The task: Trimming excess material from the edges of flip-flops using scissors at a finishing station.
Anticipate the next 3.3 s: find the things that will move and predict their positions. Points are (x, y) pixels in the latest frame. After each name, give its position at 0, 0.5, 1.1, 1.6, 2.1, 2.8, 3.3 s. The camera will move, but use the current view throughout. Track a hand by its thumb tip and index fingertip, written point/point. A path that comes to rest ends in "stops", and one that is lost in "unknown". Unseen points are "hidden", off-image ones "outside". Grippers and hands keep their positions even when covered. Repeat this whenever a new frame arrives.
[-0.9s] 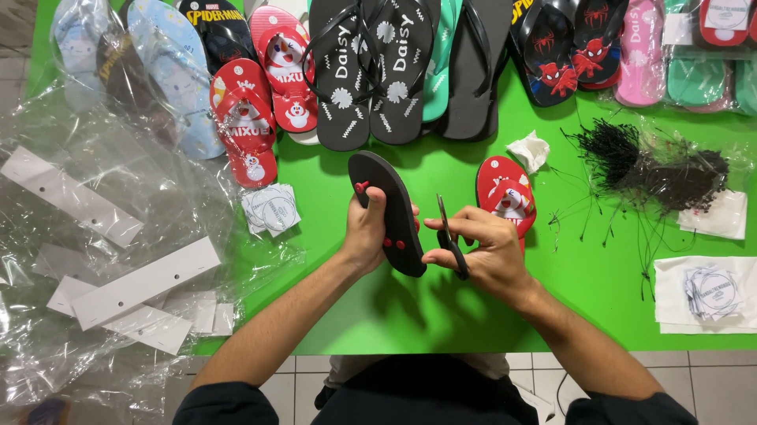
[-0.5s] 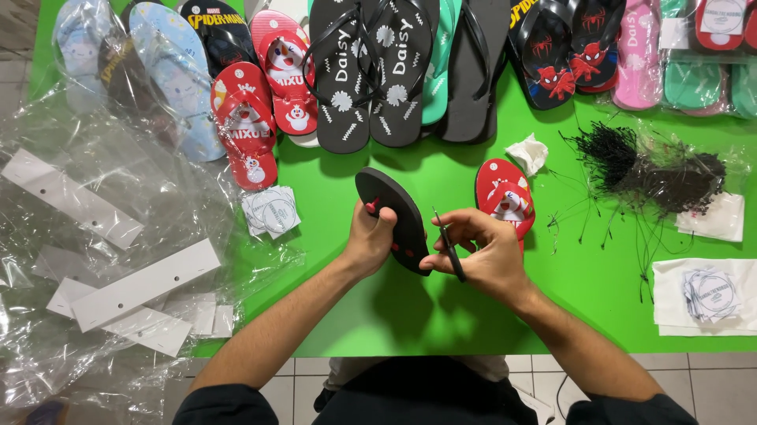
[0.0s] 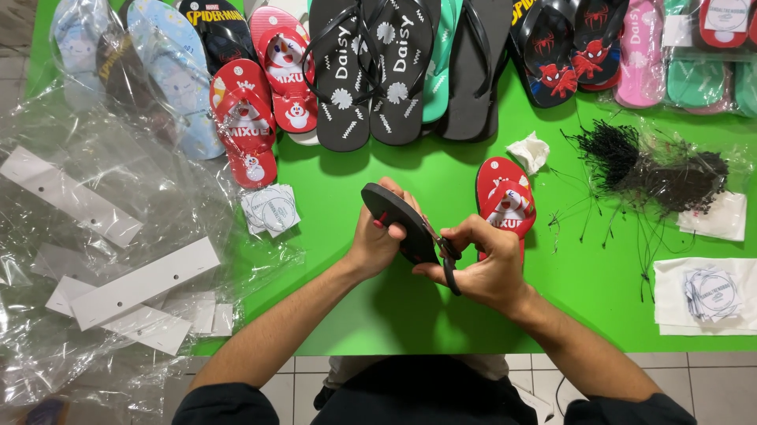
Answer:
left hand: (398, 235)/(400, 207) (409, 245)/(400, 215) (409, 250)/(400, 217) (406, 249)/(399, 217) (409, 249)/(401, 217) (411, 253)/(401, 218) (417, 251)/(403, 217)
right hand: (421, 263)/(444, 237) (422, 262)/(449, 244) stops

